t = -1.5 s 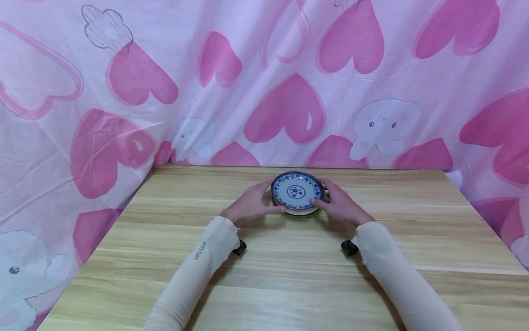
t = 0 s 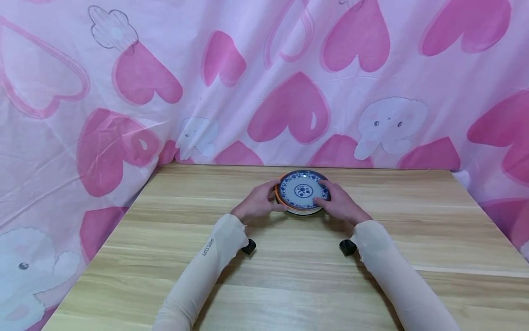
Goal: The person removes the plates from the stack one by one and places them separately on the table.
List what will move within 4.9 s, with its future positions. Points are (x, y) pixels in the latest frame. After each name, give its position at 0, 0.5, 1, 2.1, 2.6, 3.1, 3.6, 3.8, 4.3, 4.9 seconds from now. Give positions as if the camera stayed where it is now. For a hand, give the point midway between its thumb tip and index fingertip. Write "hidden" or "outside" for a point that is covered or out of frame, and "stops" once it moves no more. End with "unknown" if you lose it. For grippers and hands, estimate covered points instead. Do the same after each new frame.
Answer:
blue and white patterned plate: (304, 190) (308, 191) (314, 190) (323, 189) (326, 187) (330, 187) (332, 186) (334, 186) (338, 185) (341, 185)
right hand: (318, 190) (321, 190) (328, 187) (339, 186) (343, 185) (347, 184) (350, 184) (353, 184) (357, 184) (358, 183)

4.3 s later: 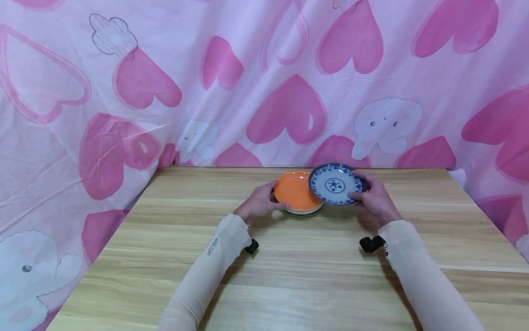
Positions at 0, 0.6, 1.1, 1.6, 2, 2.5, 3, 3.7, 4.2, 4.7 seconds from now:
blue and white patterned plate: (336, 185) (338, 184) (341, 184) (344, 183) (348, 186) (352, 186) (356, 188) (356, 191) stops
right hand: (353, 183) (355, 183) (359, 182) (362, 180) (366, 182) (371, 181) (376, 182) (375, 184) (374, 185) (374, 188)

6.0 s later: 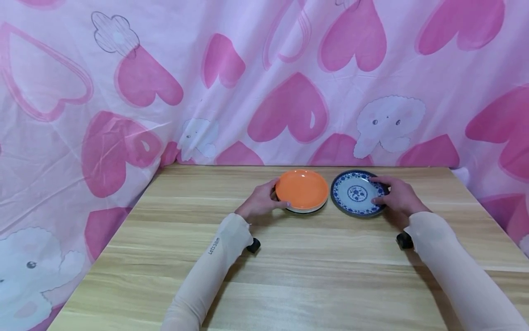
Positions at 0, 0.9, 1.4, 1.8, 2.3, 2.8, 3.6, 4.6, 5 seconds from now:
right hand: (374, 190) (374, 194) (374, 196) (375, 196) (374, 196) (375, 197) (376, 193) (344, 180) (326, 182)

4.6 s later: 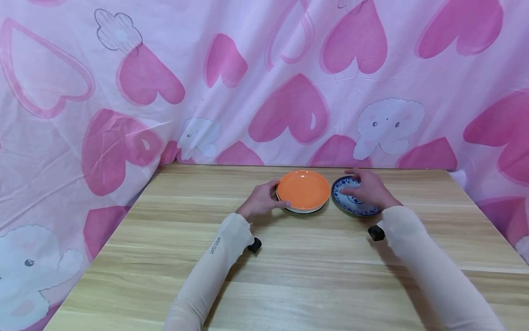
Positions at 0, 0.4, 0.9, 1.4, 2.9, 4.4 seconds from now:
right hand: (344, 181) (326, 182) (322, 185) (320, 186) (320, 191) (326, 184)

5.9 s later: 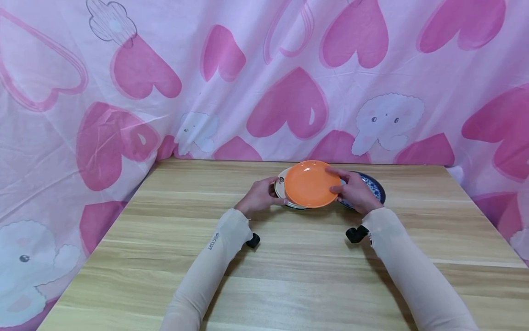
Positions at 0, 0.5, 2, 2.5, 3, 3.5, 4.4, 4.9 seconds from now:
orange plate: (312, 184) (313, 184) (319, 189) (321, 191) (325, 193) (326, 195) (330, 198) (334, 202)
right hand: (331, 179) (331, 179) (337, 180) (340, 182) (342, 183) (344, 185) (347, 187) (349, 190)

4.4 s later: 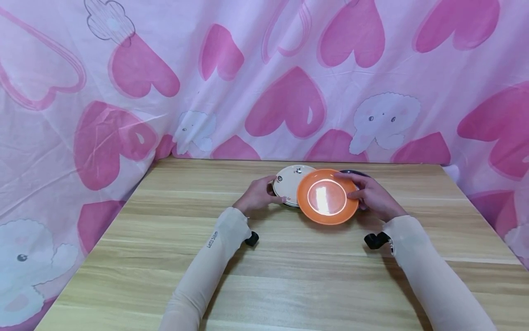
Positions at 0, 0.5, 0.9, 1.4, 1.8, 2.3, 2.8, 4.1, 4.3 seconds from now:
orange plate: (328, 197) (331, 200) (334, 200) (339, 202) (344, 206) (350, 212) (353, 219) (361, 221) (361, 223)
right hand: (344, 186) (346, 189) (350, 191) (356, 192) (359, 195) (364, 200) (366, 205) (375, 211) (375, 213)

